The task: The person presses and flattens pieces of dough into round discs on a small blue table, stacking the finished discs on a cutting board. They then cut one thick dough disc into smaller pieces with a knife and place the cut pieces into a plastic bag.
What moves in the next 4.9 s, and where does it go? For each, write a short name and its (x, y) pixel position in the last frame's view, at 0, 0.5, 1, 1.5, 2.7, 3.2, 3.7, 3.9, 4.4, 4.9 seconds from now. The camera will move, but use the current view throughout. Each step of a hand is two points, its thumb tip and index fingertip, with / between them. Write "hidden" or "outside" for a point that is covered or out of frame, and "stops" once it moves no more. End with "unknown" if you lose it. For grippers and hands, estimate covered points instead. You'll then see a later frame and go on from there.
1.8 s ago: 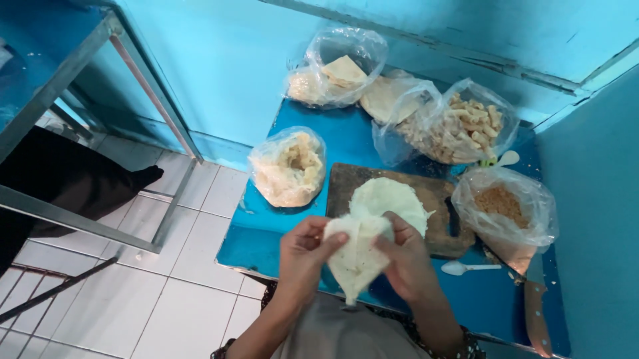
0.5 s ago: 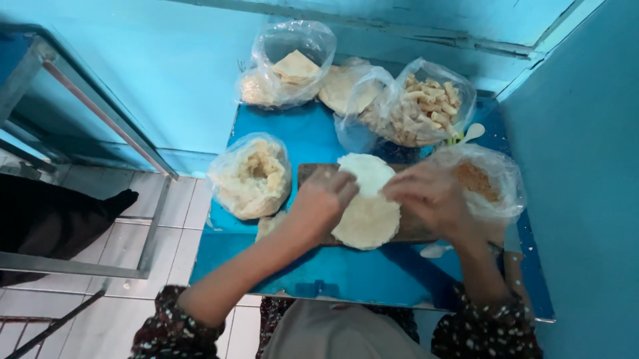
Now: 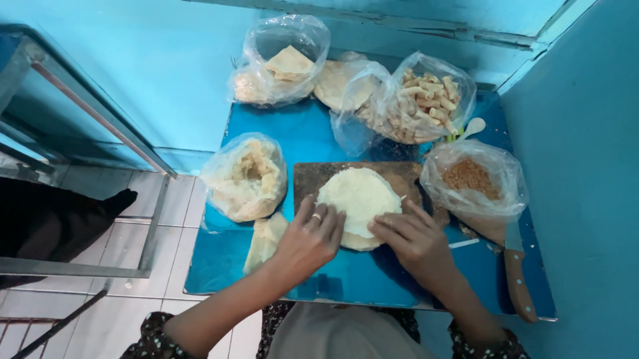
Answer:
thin round dough sheet: (359, 209) (367, 208) (391, 222) (391, 222) (391, 222) (391, 222) (391, 222) (391, 222) hidden hidden
thin round dough sheet: (265, 242) (265, 242) (265, 242) (265, 242) (282, 240) (359, 238) (404, 250) (393, 241) (379, 219) (360, 206)
left hand: (327, 232)/(337, 210) (323, 245)/(336, 217) (320, 242)/(324, 216) (350, 192)/(343, 176) (278, 238)/(252, 224) (358, 249)/(336, 245) (379, 260)/(356, 202) (398, 236)/(397, 191) (360, 180)/(361, 190) (337, 238)/(347, 219)
right hand: (384, 236)/(373, 225) (390, 248)/(377, 234) (394, 253)/(380, 236) (407, 249)/(402, 234) (411, 245)/(408, 233) (360, 280)/(379, 235) (402, 215)/(397, 211) (391, 214)/(385, 203) (415, 198)/(410, 197) (392, 226)/(380, 220)

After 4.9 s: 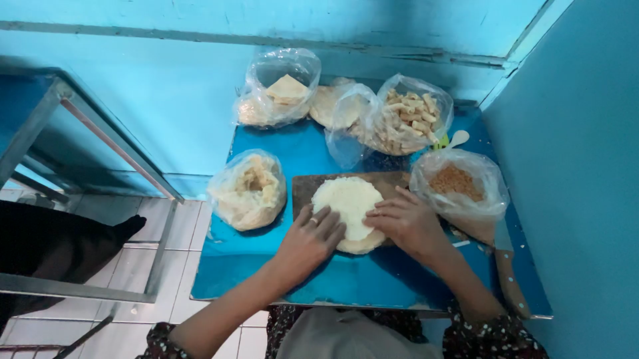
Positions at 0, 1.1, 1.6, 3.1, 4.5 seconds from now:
kitchen knife with wooden handle: (504, 259) (504, 259) (530, 258) (372, 235) (365, 239)
left hand: (331, 241)/(339, 224) (345, 253)/(347, 233) (348, 257)/(353, 235) (321, 182)/(359, 173) (329, 194)/(366, 190)
right hand: (379, 228)/(368, 222) (492, 252)/(512, 236) (539, 272)/(556, 255) (382, 272)/(385, 241) (376, 275)/(375, 243)

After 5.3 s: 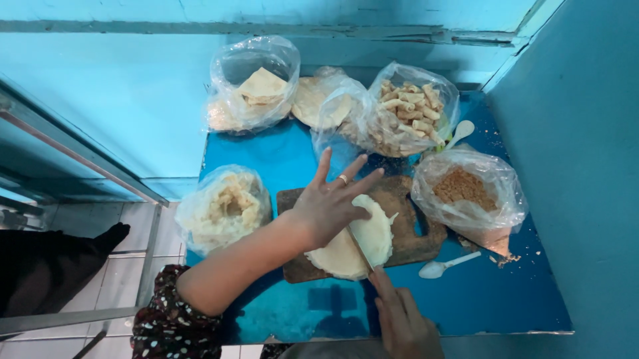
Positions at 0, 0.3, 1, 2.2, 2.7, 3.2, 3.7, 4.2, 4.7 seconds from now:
kitchen knife with wooden handle: (371, 267) (376, 275) (367, 268) (374, 267) (387, 263) (388, 266) (375, 268) (375, 272) (375, 266)
left hand: (338, 224)/(364, 220) (318, 245)/(363, 221) (323, 236)/(364, 220) (318, 199)/(357, 182) (316, 199)/(318, 187) (313, 196)/(317, 191) (314, 197)/(320, 193) (323, 250)/(366, 224) (337, 226)/(352, 219)
right hand: (380, 309)/(379, 269) (392, 316)/(391, 280) (378, 308)/(375, 273) (392, 303)/(393, 269) (405, 304)/(408, 272) (408, 310)/(410, 277) (394, 306)/(392, 271) (390, 312)/(388, 274) (386, 301)/(386, 265)

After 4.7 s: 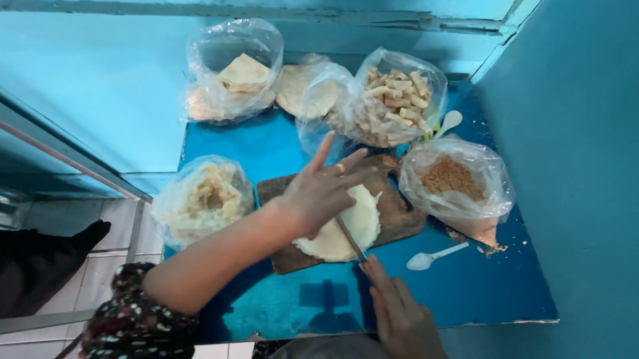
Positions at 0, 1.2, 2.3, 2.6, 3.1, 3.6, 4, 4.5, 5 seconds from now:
kitchen knife with wooden handle: (360, 256) (372, 266) (373, 261) (386, 277) (390, 283) (390, 284) (377, 265) (388, 289) (431, 312)
left hand: (321, 215)/(337, 208) (310, 225)/(341, 203) (335, 205)/(335, 205) (337, 206)/(337, 205) (337, 206)/(335, 209) (314, 239)/(352, 212) (310, 238)/(354, 213) (308, 243)/(356, 213) (306, 243)/(355, 212)
right hand: (372, 291)/(372, 255) (391, 305)/(386, 269) (390, 303)/(384, 266) (403, 312)/(397, 278) (410, 320)/(406, 285) (408, 323)/(403, 287) (390, 303)/(386, 267) (404, 329)/(402, 295) (471, 355)/(463, 318)

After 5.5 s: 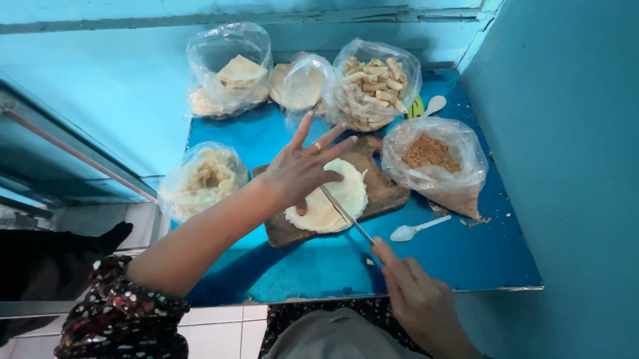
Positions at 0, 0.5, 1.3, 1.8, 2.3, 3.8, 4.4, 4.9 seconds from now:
kitchen knife with wooden handle: (368, 238) (343, 213) (358, 233) (385, 253) (398, 258) (359, 201) (351, 201) (351, 205)
left hand: (294, 209)/(339, 182) (296, 209)/(335, 180) (295, 214)/(337, 183) (293, 211)/(323, 175) (293, 210)/(323, 171) (296, 183)/(279, 173) (292, 181)/(283, 155) (289, 189)/(318, 144)
right hand: (386, 273)/(379, 240) (353, 240)/(346, 209) (374, 267)/(367, 235) (406, 285)/(398, 252) (428, 292)/(417, 263) (383, 232)/(375, 200) (379, 230)/(365, 201) (380, 235)/(364, 204)

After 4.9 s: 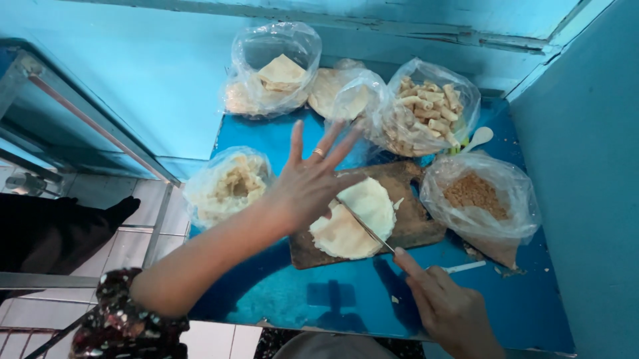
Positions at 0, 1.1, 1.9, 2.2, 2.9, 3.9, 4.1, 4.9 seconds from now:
kitchen knife with wooden handle: (384, 244) (379, 242) (488, 276) (456, 253) hidden hidden (451, 267) (451, 267)
half-round stack of dough sheets: (370, 206) (370, 206) (370, 206) (370, 206) (354, 198) (329, 226) (365, 207) (397, 194)
left hand: (321, 217)/(361, 175) (309, 224)/(363, 191) (304, 222)/(348, 183) (295, 227)/(305, 205) (298, 230)/(312, 208) (306, 249)/(319, 173) (329, 233)/(307, 168) (360, 276)/(374, 247)
right hand: (412, 283)/(400, 247) (395, 274)/(387, 240) (494, 314)/(500, 278) (467, 299)/(460, 255) (368, 195)/(355, 164) (324, 219)/(305, 173) (364, 198)/(354, 160) (400, 175)/(395, 145)

